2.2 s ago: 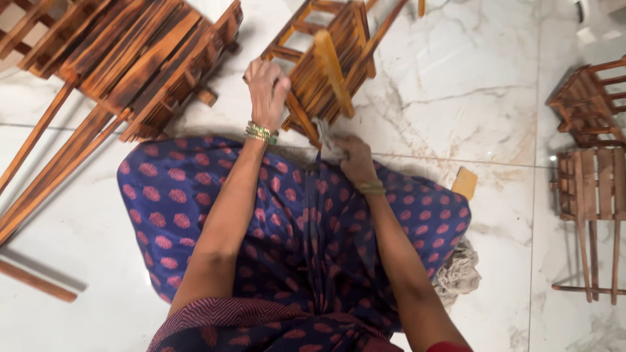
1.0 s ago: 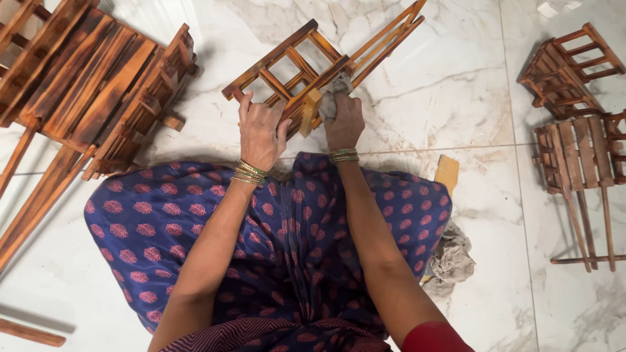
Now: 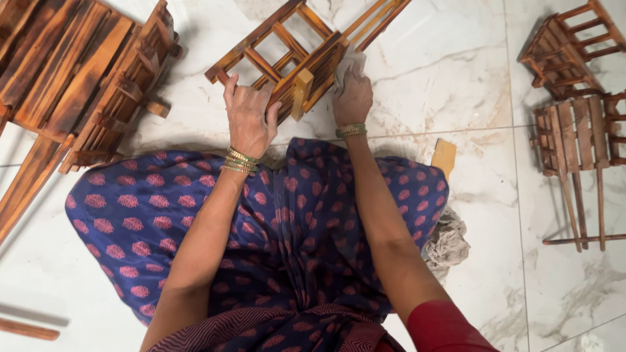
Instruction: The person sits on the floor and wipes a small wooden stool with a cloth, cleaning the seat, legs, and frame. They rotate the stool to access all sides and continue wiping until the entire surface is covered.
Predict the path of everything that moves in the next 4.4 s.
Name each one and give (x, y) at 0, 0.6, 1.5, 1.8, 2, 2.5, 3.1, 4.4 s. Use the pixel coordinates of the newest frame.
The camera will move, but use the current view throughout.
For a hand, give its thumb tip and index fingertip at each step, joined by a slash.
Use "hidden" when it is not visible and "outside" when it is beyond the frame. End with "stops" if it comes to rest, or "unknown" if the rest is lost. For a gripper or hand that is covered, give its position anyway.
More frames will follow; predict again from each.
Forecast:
small varnished wooden cart-shaped stool: (296, 64) (294, 64) (292, 69) (291, 69) (293, 66) (292, 64) (289, 60) (284, 77)
small grey wiping cloth: (348, 68) (328, 94) (314, 110) (313, 114) (310, 115) (323, 116) (307, 76) (324, 57)
left hand: (277, 103)/(272, 85) (276, 103)/(271, 83) (274, 105)/(269, 86) (275, 103)/(270, 84) (274, 103)/(268, 84) (273, 98)/(269, 79) (273, 97)/(269, 79) (266, 93)/(262, 74)
right hand: (340, 90)/(344, 76) (326, 92)/(337, 76) (312, 108)/(318, 91) (302, 113)/(308, 108) (297, 114)/(306, 108) (312, 128)/(327, 114) (304, 106)/(316, 84) (327, 70)/(343, 49)

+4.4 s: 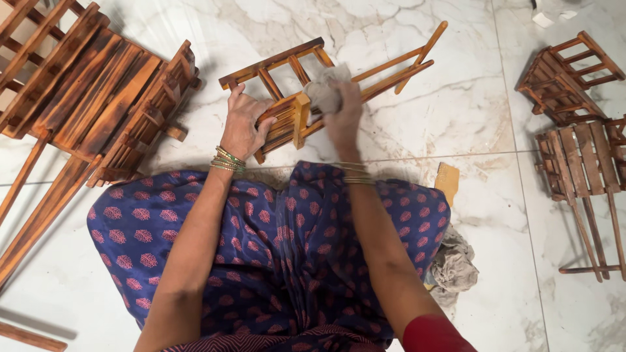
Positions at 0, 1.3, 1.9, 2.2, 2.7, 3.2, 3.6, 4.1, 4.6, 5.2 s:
small varnished wooden cart-shaped stool: (291, 106) (293, 100) (294, 102) (294, 102) (295, 102) (292, 102) (290, 101) (290, 105) (275, 138) (279, 147)
small grey wiping cloth: (328, 88) (389, 110) (345, 102) (369, 98) (352, 114) (415, 116) (442, 83) (434, 128) (444, 126) (457, 122)
left hand: (274, 120)/(272, 103) (293, 103)/(287, 92) (291, 110)/(285, 99) (289, 111)/(283, 100) (290, 107)/(283, 97) (288, 108)/(280, 98) (285, 108)/(278, 99) (287, 114)/(280, 103) (291, 170)/(278, 159) (283, 182)/(278, 175)
right hand: (331, 99)/(345, 81) (399, 112)/(392, 109) (358, 111)/(338, 94) (387, 109)/(371, 92) (362, 122)/(354, 113) (424, 123)/(428, 113) (437, 96)/(455, 88) (439, 127)/(435, 125) (450, 123)/(441, 115) (480, 124)/(455, 124)

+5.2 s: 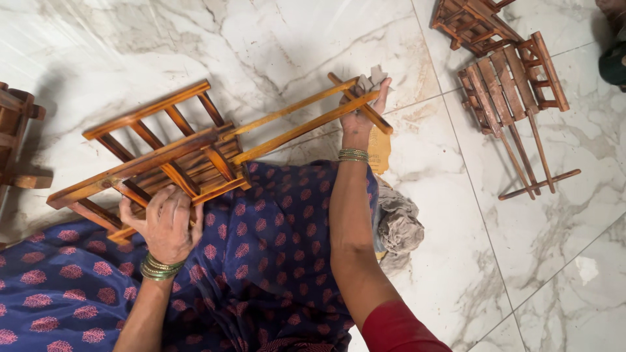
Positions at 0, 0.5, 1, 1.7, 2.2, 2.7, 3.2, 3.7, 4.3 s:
small varnished wooden cart-shaped stool: (176, 164) (168, 133) (142, 115) (146, 112) (142, 112) (144, 119) stops
small grey wiping cloth: (370, 82) (370, 83) (353, 87) (353, 75) (218, 97) (311, 101) (324, 98) (306, 85) (308, 88)
left hand: (197, 199)/(185, 196) (175, 183)/(167, 172) (140, 172)/(136, 158) (186, 170)/(156, 152) (196, 173)/(160, 142) (195, 170)/(172, 161) (194, 170)/(169, 164) stops
right hand: (393, 79)/(368, 85) (372, 82)/(369, 88) (333, 90)/(340, 86) (341, 94)/(360, 81) (231, 113)/(216, 105) (303, 112)/(313, 100) (334, 91)/(330, 85) (316, 90)/(312, 81) (315, 89)/(317, 79)

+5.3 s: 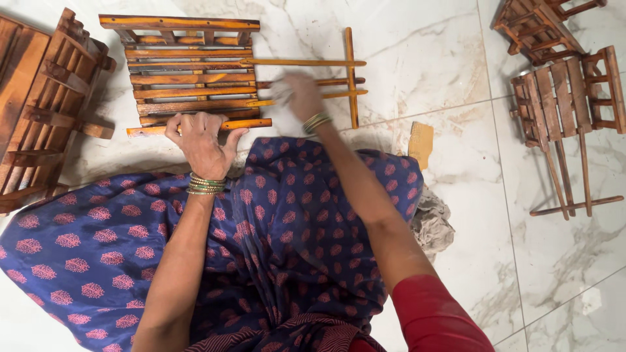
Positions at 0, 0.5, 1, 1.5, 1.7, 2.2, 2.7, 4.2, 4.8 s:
small varnished wooden cart-shaped stool: (194, 80) (195, 81) (195, 81) (196, 75) (196, 75) (213, 73) (205, 71) (197, 39) (109, 50)
small grey wiping cloth: (282, 91) (351, 82) (275, 98) (272, 104) (252, 106) (195, 97) (185, 97) (123, 88) hidden
large crumpled grey rag: (432, 223) (432, 223) (432, 223) (432, 223) (432, 223) (444, 238) (449, 245) (400, 108) (311, 159)
left hand: (248, 128)/(223, 123) (250, 129)/(225, 125) (248, 129)/(222, 124) (265, 142)/(241, 105) (252, 135)/(256, 110) (220, 126)/(207, 104) (207, 127)/(188, 97) (151, 78)/(126, 70) (64, 43)/(53, 66)
right hand: (291, 86)/(283, 73) (348, 84)/(352, 75) (287, 95)/(279, 83) (283, 114)/(288, 84) (312, 147)/(314, 117) (445, 240)/(453, 223) (449, 238)/(455, 219) (371, 109)/(398, 103) (318, 163)/(310, 152)

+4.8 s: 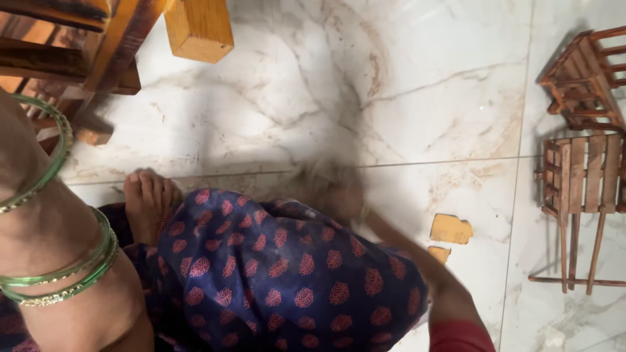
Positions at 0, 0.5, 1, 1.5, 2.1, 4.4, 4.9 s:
small varnished wooden cart-shaped stool: (103, 39) (137, 65) (158, 59) (197, 22) (213, 5) (184, 24) (212, 40)
small grey wiping cloth: hidden hidden hidden (14, 23) outside outside (17, 46)
large crumpled grey rag: (318, 181) (288, 124) hidden hidden (364, 53) hidden (398, 143)
left hand: (42, 28)/(28, 51) (17, 34)/outside outside outside (46, 4)/outside outside (72, 23)/(68, 19)
right hand: (323, 181)/(317, 168) (279, 170)/(270, 159) (291, 108)/(285, 96) (246, 131)/(236, 121) (348, 97)/(335, 75) (300, 48)/(300, 30) (367, 155)/(375, 148)

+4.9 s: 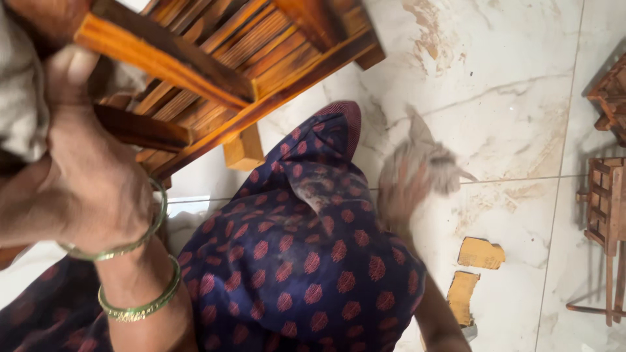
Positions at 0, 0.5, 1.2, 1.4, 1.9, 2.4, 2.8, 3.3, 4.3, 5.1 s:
small varnished wooden cart-shaped stool: (225, 68) (213, 45) (320, 70) (280, 62) (276, 59) (239, 46) (250, 36) (296, 27) (387, 61) (300, 106)
small grey wiping cloth: (20, 93) (68, 36) (304, 48) (317, 74) (235, 55) (181, 88) (185, 110) (212, 72) (360, 28) (331, 126)
large crumpled grey rag: (425, 161) (424, 248) (422, 341) (410, 299) (488, 90) (491, 262) (484, 17) (475, 30) (472, 237) (472, 237)
grey and yellow sanding pad: hidden (442, 324) (442, 324) (442, 324) (457, 246) (479, 139) (503, 21) hidden hidden (504, 19)
left hand: (77, 63)/(73, 59) (105, 28)/outside (282, 61)/(297, 37) (304, 81)/(306, 62) (235, 44)/(243, 46) (160, 87)/(169, 79) (183, 93)/(185, 95) (255, 55)/(227, 37) (335, 31)/(328, 21) (333, 140)/(348, 130)

